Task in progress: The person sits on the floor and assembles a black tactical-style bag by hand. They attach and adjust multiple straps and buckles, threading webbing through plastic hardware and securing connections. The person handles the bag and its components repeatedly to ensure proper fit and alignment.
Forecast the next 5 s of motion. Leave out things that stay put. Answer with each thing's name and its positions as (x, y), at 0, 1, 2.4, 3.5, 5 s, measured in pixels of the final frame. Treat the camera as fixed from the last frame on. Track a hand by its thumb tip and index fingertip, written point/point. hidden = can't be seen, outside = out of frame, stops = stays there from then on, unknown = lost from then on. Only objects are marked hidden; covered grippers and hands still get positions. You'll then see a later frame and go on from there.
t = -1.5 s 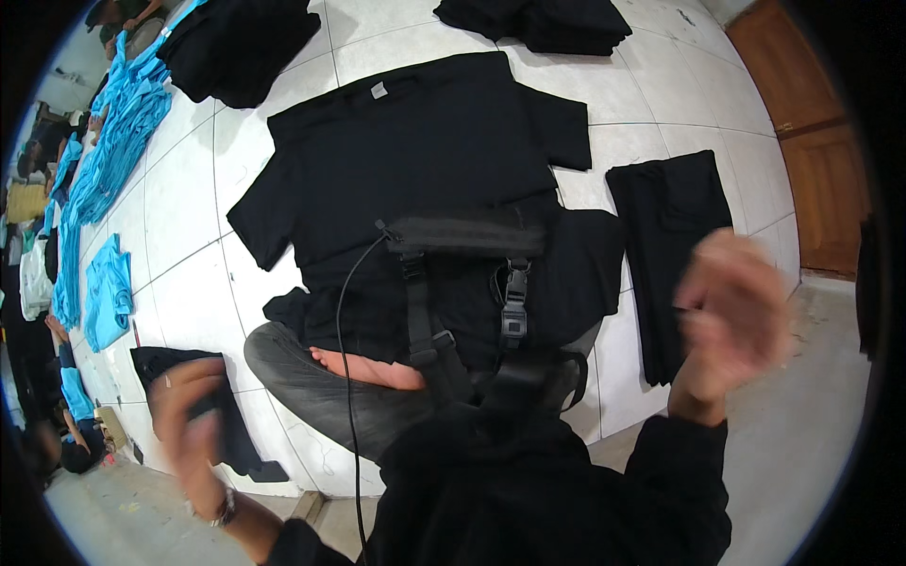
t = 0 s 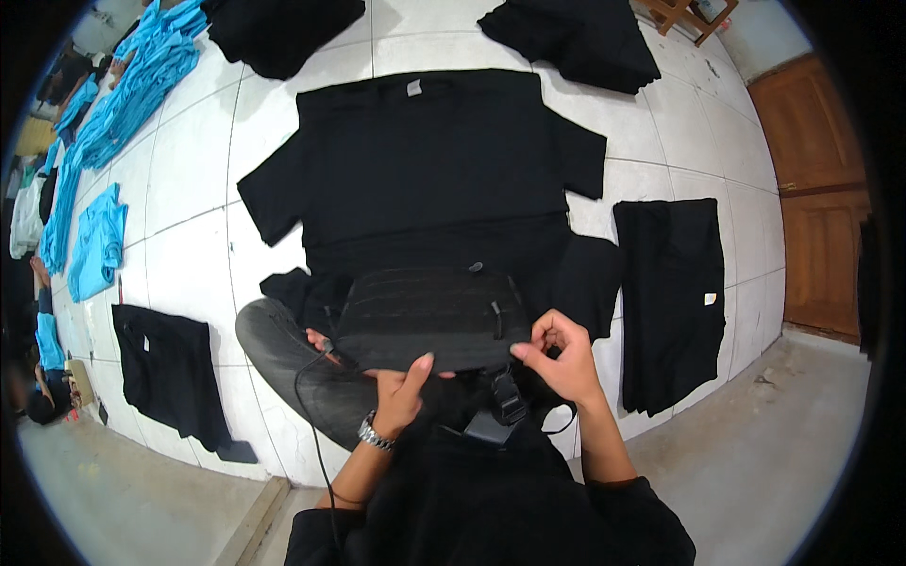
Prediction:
black tactical bag: (429, 320) (421, 352) (425, 366) (474, 360) (442, 370)
left hand: (425, 355)/(447, 362) (425, 401)/(438, 407) (453, 418)/(454, 428) (496, 431)/(473, 446) (416, 418)/(402, 388)
right hand: (513, 349)/(531, 343) (477, 414)/(479, 407) (451, 407)/(442, 369) (527, 363)/(508, 341) (441, 411)/(438, 402)

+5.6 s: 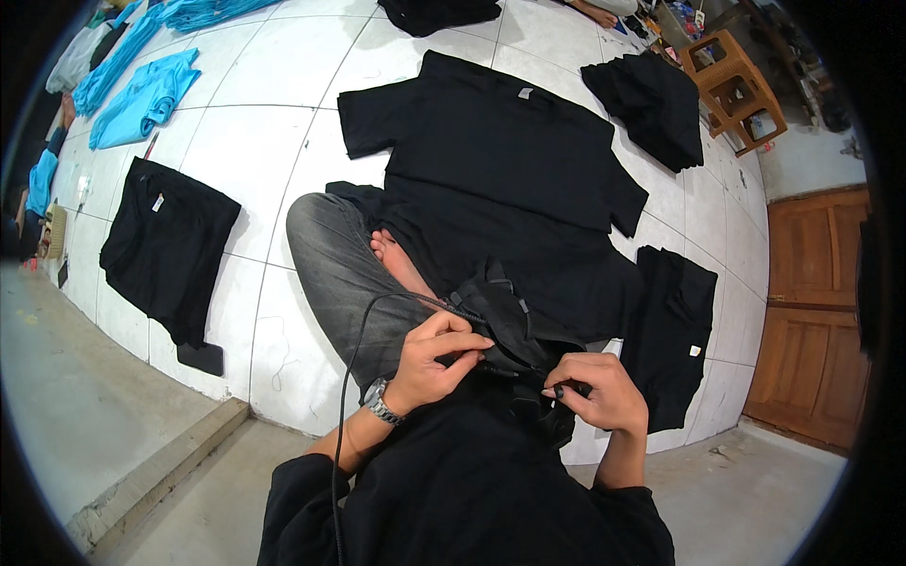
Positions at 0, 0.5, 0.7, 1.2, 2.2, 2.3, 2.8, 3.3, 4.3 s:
black tactical bag: (507, 325) (506, 331) (508, 331) (531, 301) (524, 282) (528, 285) (523, 285) (539, 297) (520, 295)
black webbing harness with buckles: (545, 410) (524, 401) (498, 398) (557, 382) stops
left hand: (474, 352)/(487, 338) (452, 361)/(463, 351) (452, 376)/(465, 366) (514, 330)/(496, 268) (461, 239)/(452, 199) (475, 272)/(472, 236) (566, 350)/(584, 314) (492, 279)/(506, 240) (441, 257)/(463, 244)
right hand: (560, 388)/(552, 386) (542, 407)/(537, 403) (506, 406)/(502, 400) (537, 292)/(552, 252) (574, 276)/(571, 262) (575, 276)/(570, 263) (579, 277)/(564, 260) (572, 285)/(557, 272) (519, 243)/(522, 242)

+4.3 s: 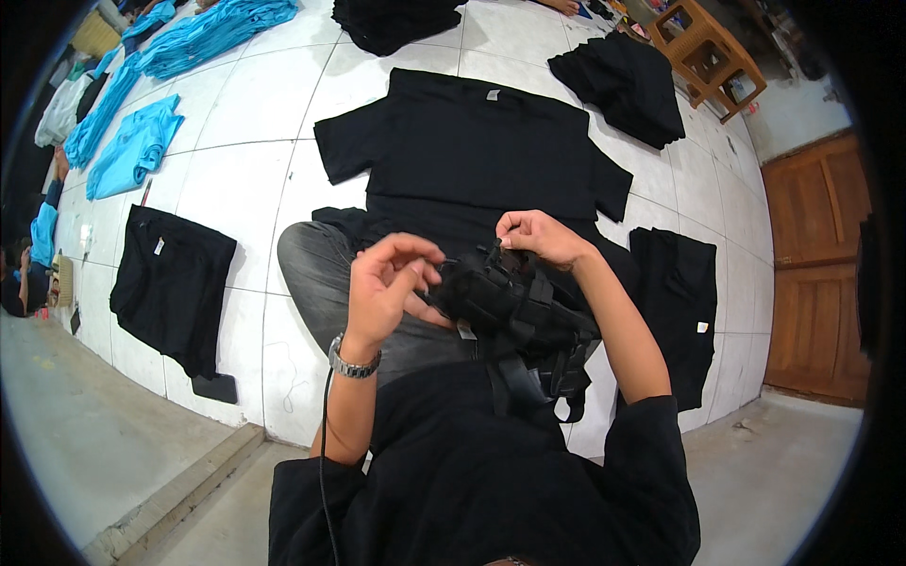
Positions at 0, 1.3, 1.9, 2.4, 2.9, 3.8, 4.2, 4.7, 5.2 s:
black tactical bag: (503, 294) (505, 281) (537, 291) (541, 312) (569, 324) (531, 315) (515, 303) (513, 300) (528, 301)
left hand: (417, 267)/(434, 252) (470, 354)/(477, 343) (487, 285)/(487, 244) (489, 289)/(497, 265) (504, 277)/(498, 262) (498, 297)/(502, 274) (501, 298)/(501, 271) (491, 286)/(490, 271) (480, 283)/(479, 271)
right hand: (500, 244)/(502, 243) (508, 231)/(510, 233) (545, 269)/(537, 241) (562, 360)/(562, 300) (616, 409)/(620, 324) (553, 362)/(573, 311) (516, 299)/(511, 270) (519, 284)/(514, 267) (584, 473)/(570, 441)

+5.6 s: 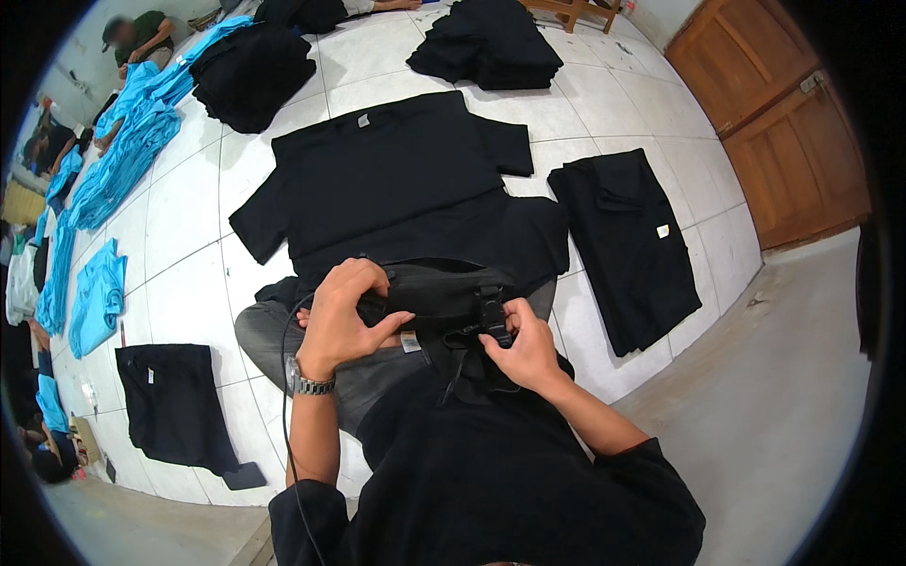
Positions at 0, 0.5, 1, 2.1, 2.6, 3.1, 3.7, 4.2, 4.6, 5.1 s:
black tactical bag: (439, 290) (425, 299) (427, 305) (423, 306) (424, 298) (411, 292) (407, 278) (406, 277) (408, 272) (412, 270)
black webbing harness with buckles: (481, 361) (519, 367) (524, 365) (526, 364) (527, 363) (510, 359) (487, 344) stops
left hand: (404, 316)/(381, 294) (496, 328)/(507, 294) (503, 323)/(507, 308) (515, 319)/(507, 305) (512, 303)/(503, 293) (499, 284)/(478, 279) (447, 233)/(426, 242) (453, 227)/(432, 236) (447, 220)/(429, 232) (435, 210)/(419, 220)
right hand: (483, 338)/(502, 316) (517, 327)/(533, 306) (514, 315)/(535, 299) (515, 293)/(540, 313) (506, 275)/(542, 300) (562, 355)/(584, 348) (460, 305)/(477, 304) (479, 315)/(490, 310) (500, 301)/(506, 307) (496, 293)/(501, 303)

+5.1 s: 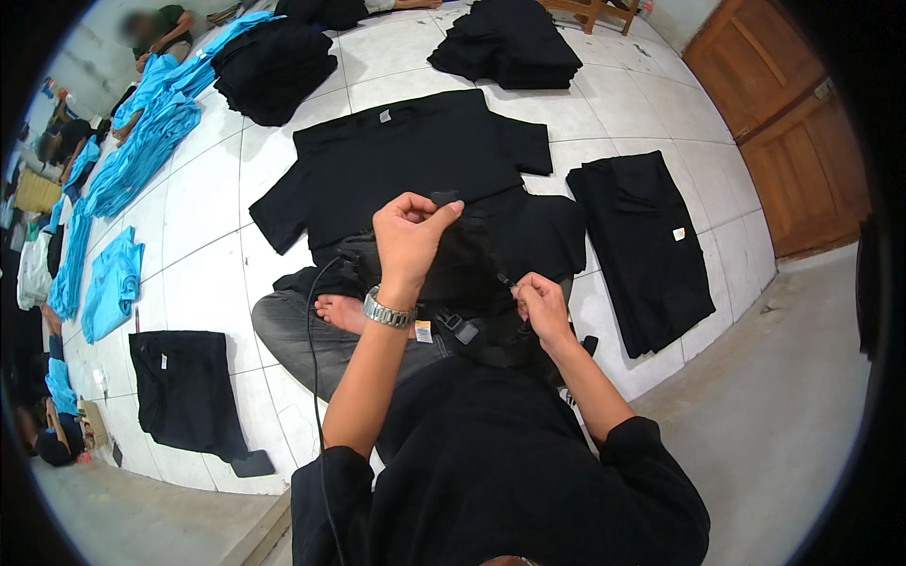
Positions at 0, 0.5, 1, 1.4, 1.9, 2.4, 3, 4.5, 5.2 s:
black tactical bag: (432, 262) (427, 269) (431, 319) (425, 325) (413, 266) (429, 252) (425, 257) (423, 263) (345, 311)
black webbing harness with buckles: (498, 340) (501, 338) (545, 343) (543, 347) (533, 337) (541, 334) (542, 333) (535, 357) (492, 349)
left hand: (456, 204)/(440, 213) (474, 205)/(453, 218) (490, 371)/(475, 364) (476, 375)/(461, 369) (500, 225)/(475, 229) (512, 203)/(487, 208) (521, 208)/(494, 212) (433, 248)/(421, 224) (287, 330)/(277, 296)
right hand: (514, 288)/(518, 298) (527, 298)/(524, 303) (523, 355)/(528, 344) (524, 368)/(525, 349) (466, 368)/(466, 344) (414, 307)/(423, 283) (411, 305)/(408, 314) (459, 398)/(449, 363) (500, 330)/(494, 320)

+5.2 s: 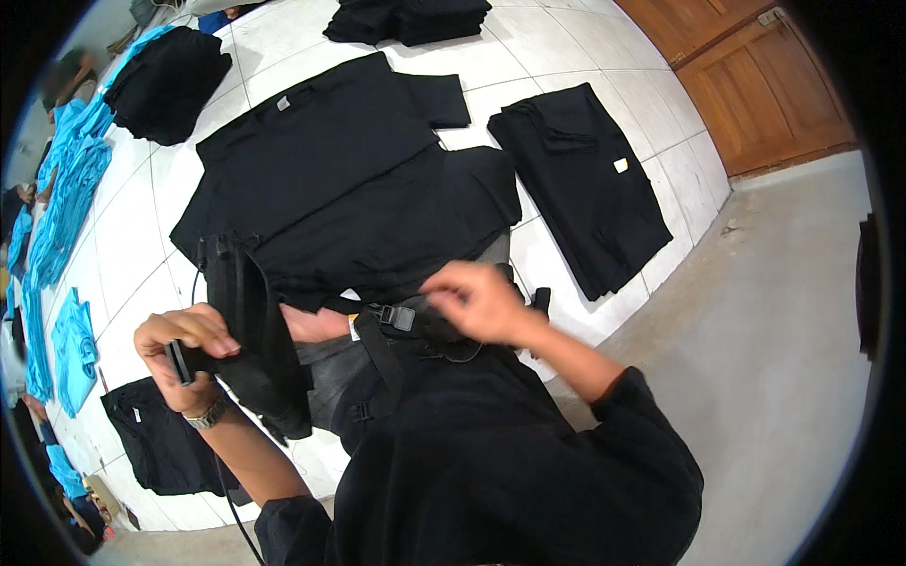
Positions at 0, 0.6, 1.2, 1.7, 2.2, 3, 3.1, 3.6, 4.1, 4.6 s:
black tactical bag: (255, 337) (299, 342) (296, 343) (300, 341) (307, 334) (313, 338) (316, 341) (309, 330) stops
black webbing harness with buckles: (432, 328) (452, 313) (523, 320) (548, 267) (542, 272) (460, 275) (471, 277) (447, 251) (556, 234) (734, 315)
left hand: (203, 376)/(187, 341) (261, 375)/(249, 344) (257, 363)/(244, 335) (262, 359)/(249, 333) (259, 368)/(244, 337) (268, 373)/(257, 346) (271, 373)/(261, 345) (284, 370)/(276, 344) (277, 362)/(266, 333) (280, 361)/(275, 329)
right hand: (435, 307)/(427, 297) (482, 317)/(482, 307) unknown

